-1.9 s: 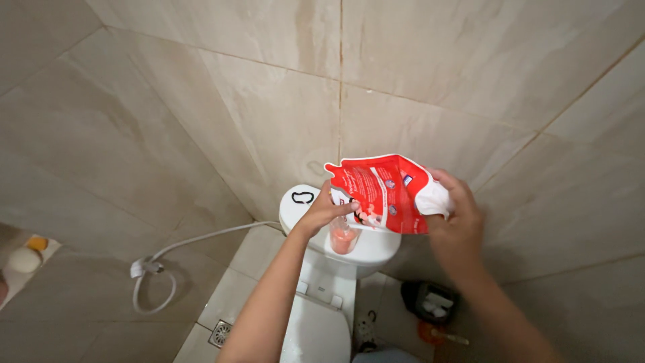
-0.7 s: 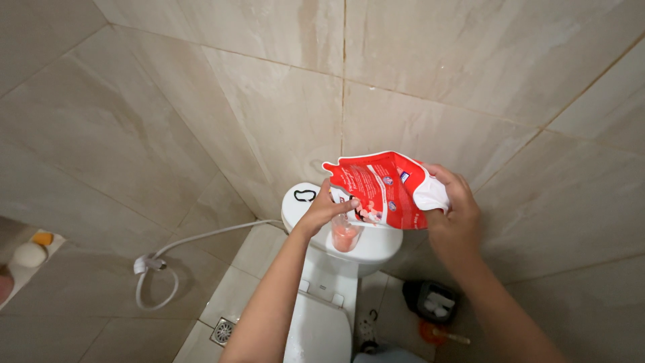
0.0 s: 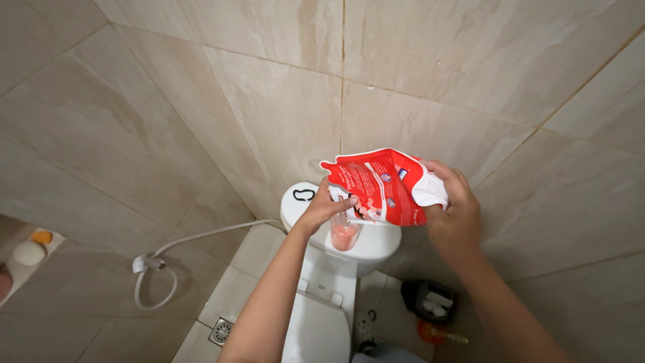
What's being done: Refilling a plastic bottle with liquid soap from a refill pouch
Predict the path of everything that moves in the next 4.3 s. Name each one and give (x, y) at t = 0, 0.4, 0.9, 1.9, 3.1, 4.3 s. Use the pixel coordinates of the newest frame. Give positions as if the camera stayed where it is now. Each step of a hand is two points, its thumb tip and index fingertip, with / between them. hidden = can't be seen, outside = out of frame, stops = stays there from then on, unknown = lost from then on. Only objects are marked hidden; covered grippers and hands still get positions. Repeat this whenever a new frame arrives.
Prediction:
right hand: (430, 195)/(427, 166) (432, 195)/(427, 164) (431, 196)/(425, 165) (424, 190)/(423, 164) (424, 185)/(422, 160) (423, 183)/(420, 157)

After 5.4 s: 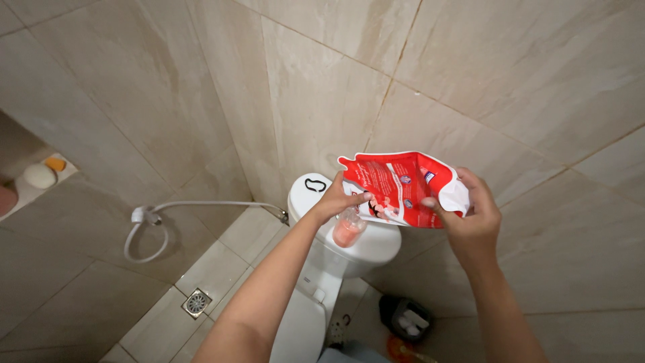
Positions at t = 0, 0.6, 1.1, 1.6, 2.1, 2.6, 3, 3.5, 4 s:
right hand: (425, 198)/(451, 171) (431, 193)/(454, 171) (435, 191)/(456, 170) (439, 187)/(457, 169) (443, 185)/(460, 165) (449, 183)/(464, 164) (450, 182)/(463, 162) (448, 186)/(464, 165) (444, 186)/(459, 166)

